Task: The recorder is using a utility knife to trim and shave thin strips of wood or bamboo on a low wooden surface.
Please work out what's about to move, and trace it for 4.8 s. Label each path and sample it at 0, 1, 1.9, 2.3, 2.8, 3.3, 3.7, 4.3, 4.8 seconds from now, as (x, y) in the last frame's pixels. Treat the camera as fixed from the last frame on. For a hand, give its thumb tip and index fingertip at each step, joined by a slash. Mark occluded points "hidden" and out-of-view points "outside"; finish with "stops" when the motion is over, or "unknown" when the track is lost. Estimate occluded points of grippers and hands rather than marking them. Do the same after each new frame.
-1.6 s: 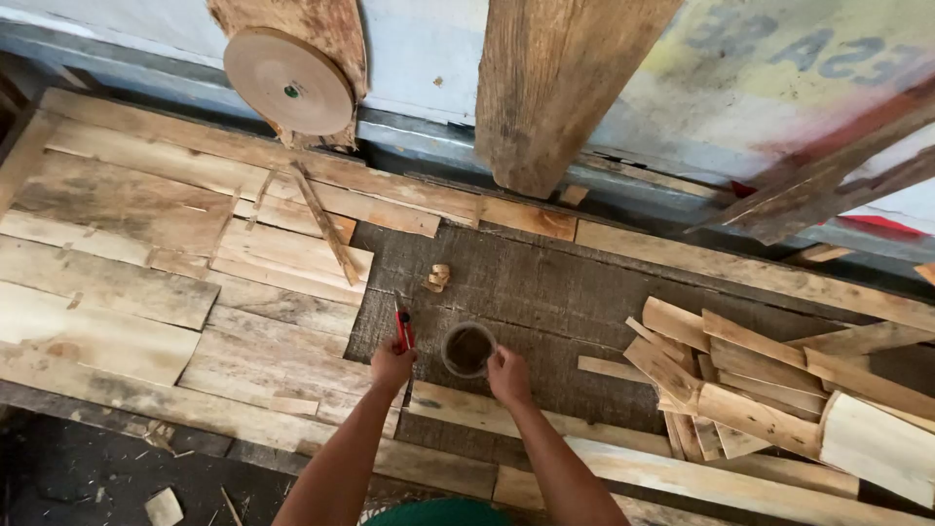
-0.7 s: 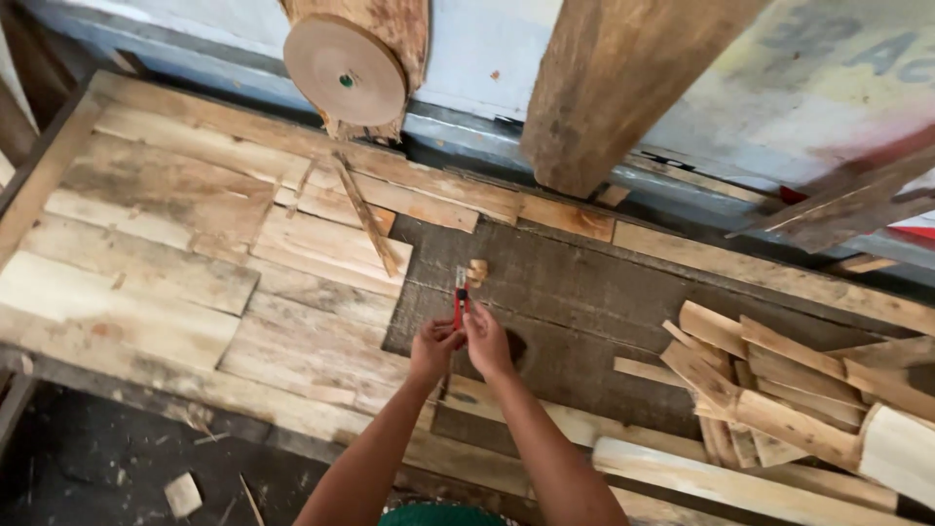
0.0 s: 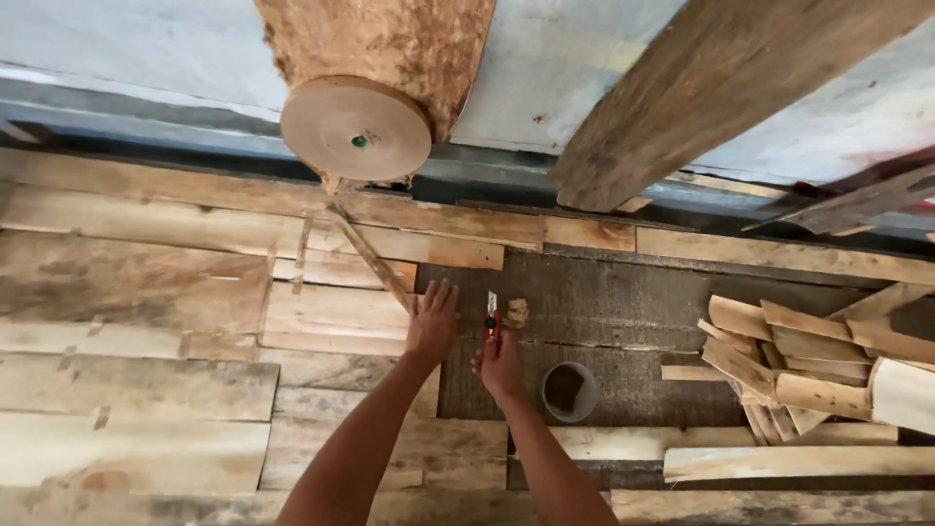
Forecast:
red utility knife: (492, 323) (498, 285) (472, 264) hidden hidden hidden hidden (473, 263) (472, 261)
left hand: (456, 315)/(454, 286) (458, 298)/(452, 263) stops
right hand: (487, 338)/(485, 337) (490, 297)/(511, 273) (465, 294)/(480, 258) (460, 292)/(477, 255) (461, 291)/(478, 255) (461, 306)/(477, 268) (463, 321)/(478, 284) (471, 286)/(483, 254) (467, 286)/(482, 253)

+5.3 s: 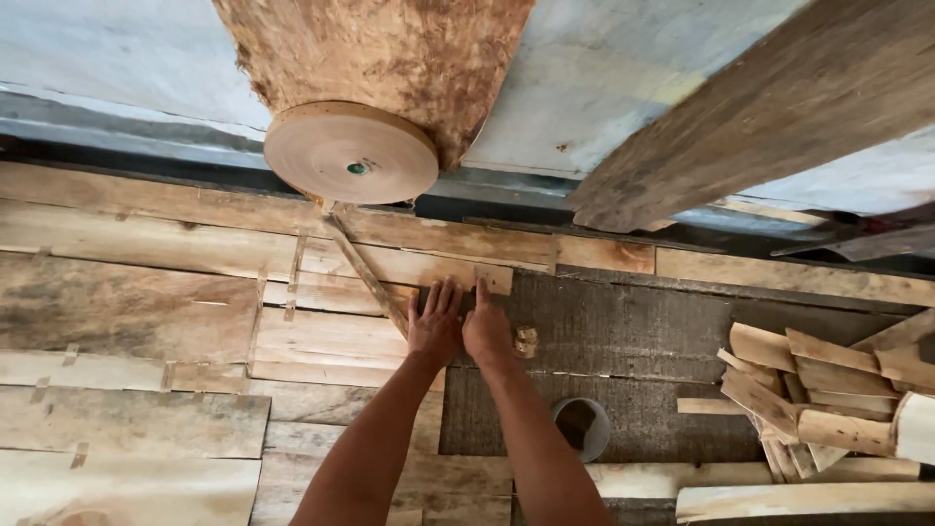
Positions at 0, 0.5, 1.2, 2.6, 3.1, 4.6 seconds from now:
red utility knife: hidden hidden hidden hidden (491, 315) (539, 256)
small square veneer offcut: (495, 279) (495, 279) (495, 279) (495, 279) (495, 279) (497, 237)
right hand: (472, 310)/(485, 276) (469, 334)/(484, 293) (477, 311)/(491, 277) (465, 330)/(485, 288) (480, 331)/(509, 303) (513, 252)/(526, 249)

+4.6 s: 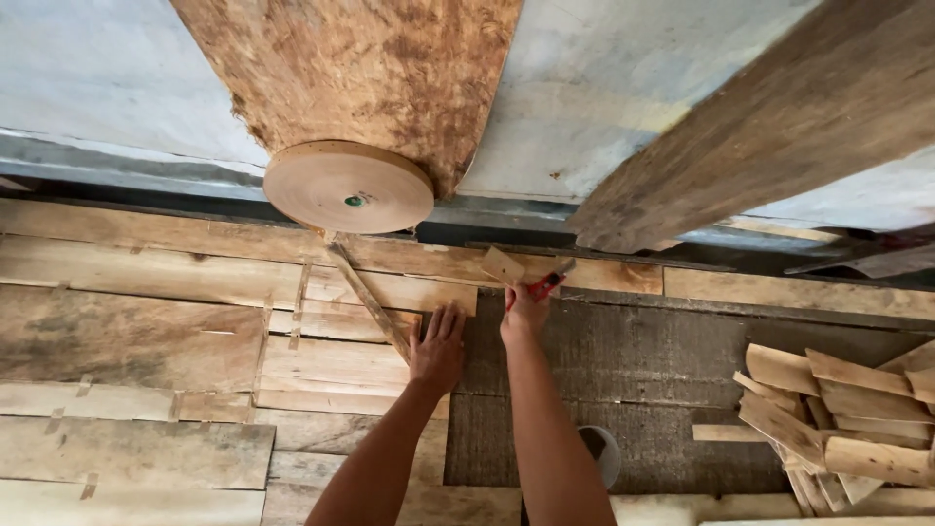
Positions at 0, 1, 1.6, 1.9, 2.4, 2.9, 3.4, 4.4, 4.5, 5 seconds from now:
red utility knife: (546, 283) (491, 357) (517, 423) (524, 439) (580, 482) (778, 507) (865, 472) (866, 471) (853, 466) (803, 461)
rectangular veneer piece: (780, 425) (780, 425) (780, 425) (780, 425) (780, 425) (780, 425) (792, 431) (768, 436) (760, 437) (716, 423)
short narrow veneer strip: hidden hidden hidden hidden hidden hidden hidden (823, 484) (811, 482) (771, 471)
left hand: (460, 344)/(460, 309) (464, 351)/(467, 316) (462, 350)/(463, 323) (471, 413)/(472, 396) (531, 472)/(513, 483) (715, 488)/(696, 489) (785, 431)/(763, 419) (769, 435)/(762, 432) (762, 435)/(756, 433) (706, 428)/(703, 427)
right hand: (520, 280)/(534, 277) (482, 375)/(495, 352) (517, 443)/(516, 443) (521, 460)/(521, 455) (572, 497)/(574, 484) (766, 487)/(753, 485) (854, 465)/(854, 463) (849, 465)/(836, 466) (833, 462)/(823, 470) (785, 465)/(777, 460)

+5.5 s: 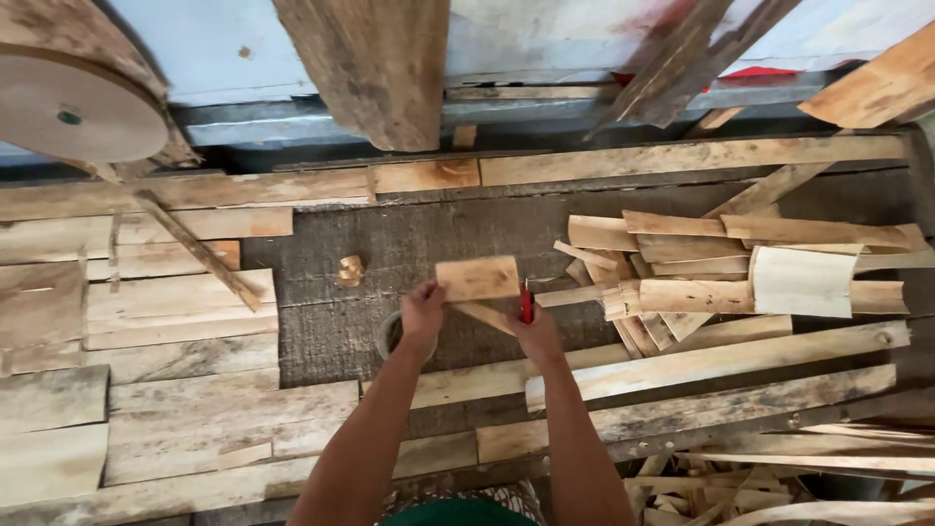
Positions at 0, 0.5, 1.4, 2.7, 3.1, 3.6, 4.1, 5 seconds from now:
red utility knife: (526, 304) (474, 296) (359, 224) (353, 219) stops
rectangular veneer piece: (476, 278) (407, 286) (319, 237) (309, 230) stops
short narrow veneer strip: (485, 316) (441, 328) (363, 282) hidden hidden hidden hidden hidden
left hand: (443, 283)/(448, 282) (362, 292)/(370, 290) (268, 248)/(265, 242) (279, 263)/(272, 240) stops
right hand: (502, 313)/(510, 313) (457, 293)/(469, 304) (344, 233)/(352, 230) (341, 225)/(350, 221) (334, 225)/(345, 225) stops

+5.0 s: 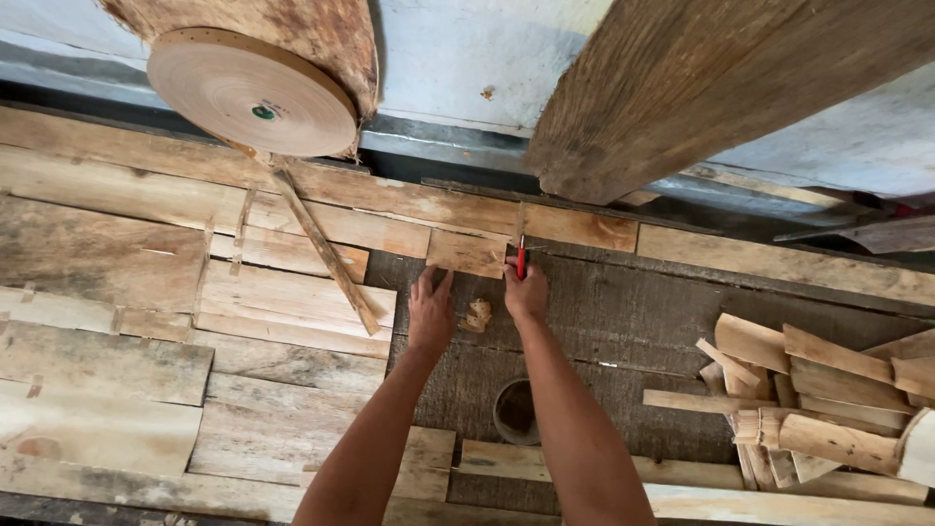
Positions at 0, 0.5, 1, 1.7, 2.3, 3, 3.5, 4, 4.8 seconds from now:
red utility knife: (522, 260) (525, 261) (521, 262) (522, 262) (518, 262) (530, 263) (470, 269) (462, 272) (456, 274)
rectangular veneer piece: (466, 253) (467, 253) (466, 253) (467, 253) (469, 252) (477, 251) (421, 267) (415, 269) (410, 269)
left hand: (446, 297)/(449, 268) (444, 298)/(449, 269) (446, 298)/(451, 269) (447, 299)/(452, 269) (445, 302)/(452, 271) (388, 309)/(373, 281) (387, 310)/(369, 284) (385, 310)/(374, 284) (387, 312)/(375, 280)
right hand: (507, 264)/(510, 261) (507, 265)/(511, 263) (505, 265)/(510, 261) (503, 266)/(509, 262) (500, 265)/(510, 266) (512, 272)/(514, 270) (457, 280)/(460, 281) (453, 279)/(458, 276) (444, 285)/(454, 281)

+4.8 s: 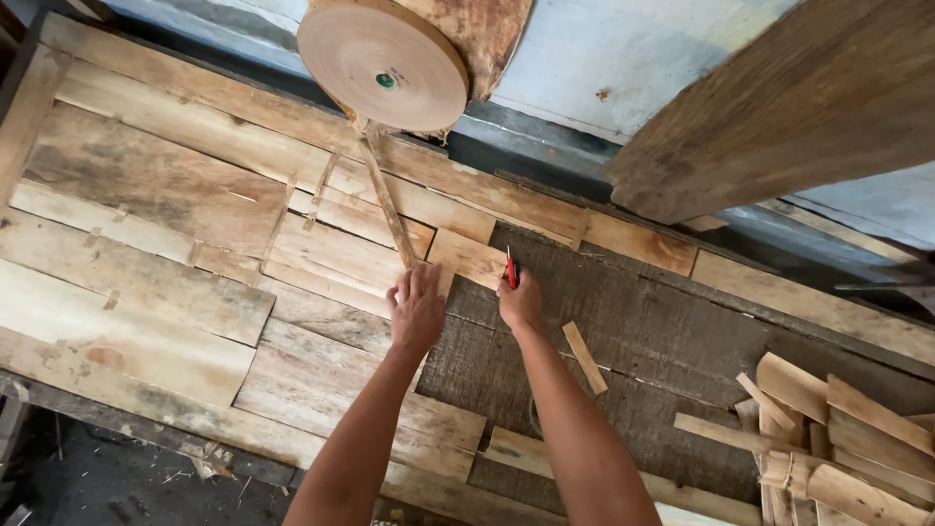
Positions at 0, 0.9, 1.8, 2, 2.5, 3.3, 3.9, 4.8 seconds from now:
red utility knife: (511, 272) (509, 267) (510, 268) (511, 268) (509, 268) (534, 251) (501, 250) (486, 231)
left hand: (440, 297)/(435, 264) (440, 296)/(443, 261) (438, 304)/(456, 261) (440, 302)/(456, 256) (444, 301)/(457, 254) (461, 288)/(456, 249) (482, 298)/(461, 250) (484, 291)/(458, 249)
right hand: (498, 280)/(508, 279) (500, 274)/(514, 271) (500, 276)/(514, 270) (502, 276)/(515, 270) (499, 277)/(514, 269) (524, 255)/(529, 261) (499, 255)/(509, 255) (496, 245)/(486, 214)

